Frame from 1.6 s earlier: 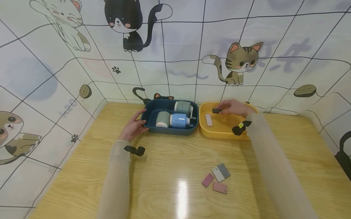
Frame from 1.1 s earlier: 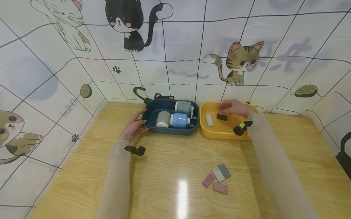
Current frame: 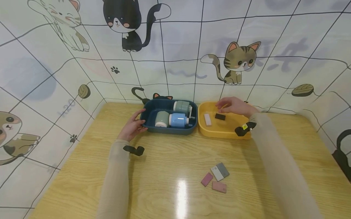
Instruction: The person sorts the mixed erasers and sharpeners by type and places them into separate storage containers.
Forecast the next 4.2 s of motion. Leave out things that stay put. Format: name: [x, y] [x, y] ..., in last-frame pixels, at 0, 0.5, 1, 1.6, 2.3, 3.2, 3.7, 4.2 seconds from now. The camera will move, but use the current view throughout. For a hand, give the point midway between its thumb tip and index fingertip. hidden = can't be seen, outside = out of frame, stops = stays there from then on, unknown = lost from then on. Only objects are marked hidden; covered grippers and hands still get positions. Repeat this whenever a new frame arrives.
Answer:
right hand: [219, 108] [220, 111] [220, 116] [223, 125] [226, 137] [223, 158] [224, 167] [224, 171]

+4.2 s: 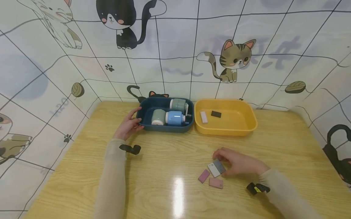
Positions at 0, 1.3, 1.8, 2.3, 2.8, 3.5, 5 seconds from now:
gray eraser: [219, 166] [219, 165] [219, 162] [219, 155] [217, 151] [218, 138] [216, 109]
right hand: [220, 168] [220, 167] [220, 164] [220, 157] [219, 152] [218, 139] [217, 109]

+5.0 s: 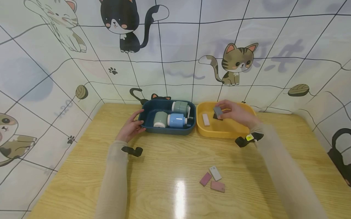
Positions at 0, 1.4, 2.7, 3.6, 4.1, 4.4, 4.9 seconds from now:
gray eraser: [218, 112] [215, 118] [213, 121] stops
right hand: [219, 111] [218, 117] [224, 112] [220, 121] [220, 135] [221, 147] [220, 162]

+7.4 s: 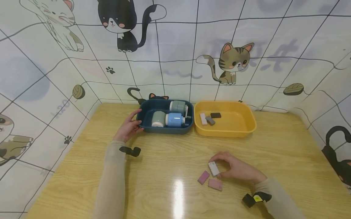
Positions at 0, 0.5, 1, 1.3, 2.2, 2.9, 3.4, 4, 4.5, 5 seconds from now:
white eraser: [214, 168] [215, 165] [218, 162] [220, 157] [226, 145] [227, 132] [229, 123] [230, 115] [225, 110] [218, 112]
right hand: [216, 170] [217, 166] [220, 162] [222, 157] [227, 146] [229, 132] [230, 123] [231, 115] [226, 110] [220, 112]

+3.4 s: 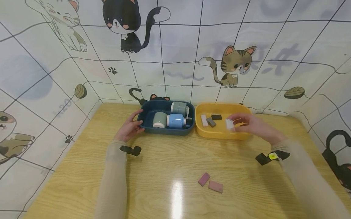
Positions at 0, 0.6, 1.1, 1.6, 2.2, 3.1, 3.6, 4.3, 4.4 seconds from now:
white eraser: [230, 125] [231, 117] [227, 112] [219, 114] [217, 116] [219, 119] stops
right hand: [232, 125] [233, 117] [228, 112] [221, 114] [219, 117] [220, 120] [220, 123] [222, 127] [222, 129]

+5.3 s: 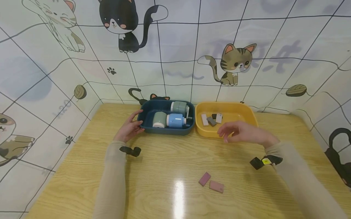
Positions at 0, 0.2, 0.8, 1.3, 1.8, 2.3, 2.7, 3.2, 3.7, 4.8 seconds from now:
right hand: [224, 138] [223, 140] [223, 146] [223, 153] [219, 164] [214, 172] [208, 177] [206, 182] [204, 181] [203, 175]

